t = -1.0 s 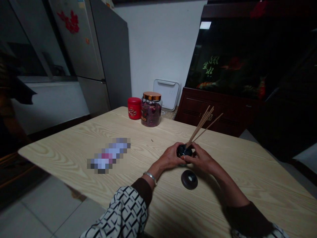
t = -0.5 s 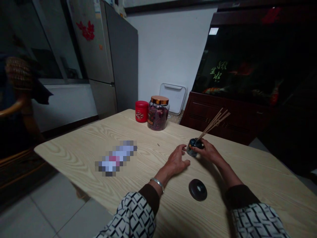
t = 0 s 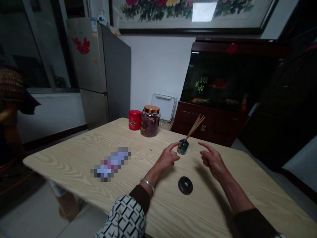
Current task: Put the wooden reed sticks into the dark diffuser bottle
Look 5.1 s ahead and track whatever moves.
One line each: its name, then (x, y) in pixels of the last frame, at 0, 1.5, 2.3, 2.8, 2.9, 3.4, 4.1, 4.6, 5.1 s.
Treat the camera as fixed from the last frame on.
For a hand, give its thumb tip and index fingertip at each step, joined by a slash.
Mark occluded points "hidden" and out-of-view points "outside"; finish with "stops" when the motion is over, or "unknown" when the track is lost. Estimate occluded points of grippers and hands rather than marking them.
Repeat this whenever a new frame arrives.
dark glass diffuser bottle: (183, 147) (183, 147) (179, 158) stops
round black lid: (185, 185) (185, 185) (185, 185) (185, 185) (185, 185) (185, 184) (183, 147) (182, 149) (181, 149)
bunch of wooden reed sticks: (195, 127) (195, 127) (193, 135) (209, 166) (208, 169) (219, 181) stops
left hand: (181, 158)/(181, 144) (177, 145)/(177, 139) (185, 166)/(181, 152) stops
right hand: (200, 151)/(198, 143) (199, 145)/(197, 141) (186, 139)/(183, 143) (213, 169)/(215, 172) (212, 172)/(212, 174) (186, 193)/(182, 175) (182, 150)/(189, 146) (181, 153)/(184, 143) (178, 157)/(184, 137)

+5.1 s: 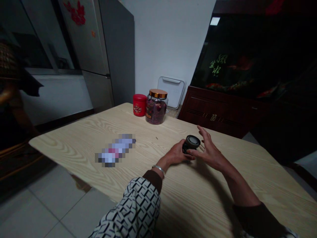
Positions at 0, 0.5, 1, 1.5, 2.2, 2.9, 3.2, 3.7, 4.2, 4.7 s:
dark glass diffuser bottle: (189, 149) (189, 149) (188, 149) (189, 149) (197, 157) (197, 157) (197, 157) (189, 149) stops
round black lid: (193, 141) (192, 141) (192, 140) (193, 140) (202, 145) (202, 145) (202, 145) (193, 140) stops
left hand: (195, 160)/(192, 143) (195, 160)/(191, 144) (195, 159)/(191, 143) (195, 159)/(191, 142) (208, 72)/(192, 113) (189, 103)/(182, 130) (187, 122)/(182, 133) (195, 157)/(190, 145) stops
right hand: (188, 149)/(197, 126) (200, 140)/(202, 128) (193, 145)/(192, 134) (192, 146)/(194, 136) outside/(302, 137) (270, 119)/(255, 149) (221, 129)/(217, 144) (187, 144)/(192, 140) (190, 145)/(190, 136) (191, 149)/(185, 131)

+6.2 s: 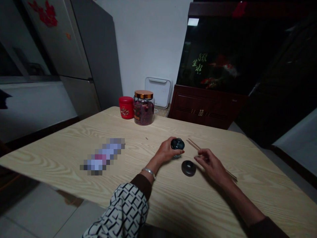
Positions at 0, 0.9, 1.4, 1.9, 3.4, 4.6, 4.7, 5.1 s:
wooden reed stick: hidden (204, 145) (209, 116) (194, 122) (194, 122) hidden hidden hidden
wooden reed stick: hidden hidden hidden hidden (203, 175) (202, 173) (201, 172) (203, 140)
right hand: (197, 158)/(199, 155) (206, 146)/(207, 147) (201, 121)/(202, 122) (193, 133)/(193, 135) (218, 120)/(221, 117) (200, 169)/(199, 167) (200, 168)/(199, 166) (205, 144)/(205, 143)

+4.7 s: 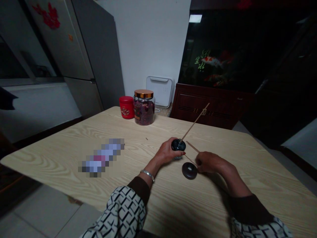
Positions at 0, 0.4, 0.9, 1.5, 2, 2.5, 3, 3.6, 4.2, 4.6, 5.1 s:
wooden reed stick: (204, 175) (205, 141) (221, 111) (196, 122) hidden hidden hidden hidden hidden hidden hidden
wooden reed stick: hidden hidden hidden hidden hidden (204, 149) (222, 116) (198, 123) stops
wooden reed stick: hidden hidden hidden hidden hidden hidden hidden hidden (206, 160) (206, 159) (224, 122)
right hand: (202, 171)/(201, 169) (208, 145)/(208, 145) (202, 125)/(206, 120) (188, 136)/(189, 137) (206, 157)/(206, 157) (205, 149)/(205, 149) (212, 121)/(216, 120) (193, 133)/(194, 135) (207, 158)/(205, 158) (206, 159)/(204, 159) (220, 126)/(222, 127)

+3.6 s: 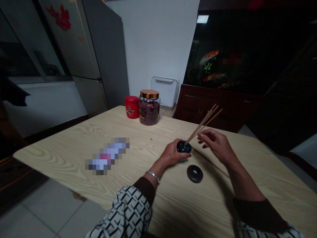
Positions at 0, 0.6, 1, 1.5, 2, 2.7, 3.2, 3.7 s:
wooden reed stick: hidden (212, 163) (212, 163) (234, 126) (218, 121) hidden hidden hidden
wooden reed stick: hidden hidden hidden (213, 166) (213, 166) (212, 164) (217, 141) (222, 121)
right hand: (200, 135)/(200, 137) (212, 162)/(211, 162) (211, 162)/(210, 162) (229, 130)/(231, 130) (206, 129)/(209, 130) (215, 166)/(213, 164) (218, 142)/(219, 141) (209, 129)/(214, 126)

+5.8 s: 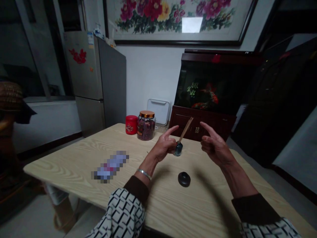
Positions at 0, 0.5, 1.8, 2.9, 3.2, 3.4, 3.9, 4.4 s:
dark glass diffuser bottle: (178, 149) (178, 149) (176, 155) stops
round black lid: (184, 179) (184, 179) (184, 179) (184, 179) (186, 168) (182, 143) (177, 148) (177, 149)
bunch of wooden reed sticks: (186, 130) (186, 130) (184, 134) (178, 151) stops
left hand: (178, 145)/(178, 127) (170, 140)/(170, 114) (178, 161)/(174, 148) (180, 164)/(177, 152) stops
right hand: (205, 140)/(201, 123) (232, 139)/(226, 114) (173, 151)/(174, 146) (188, 170)/(188, 165) (183, 174)/(180, 163) (181, 145)/(184, 138) (177, 150)/(179, 145) (175, 153)/(179, 137)

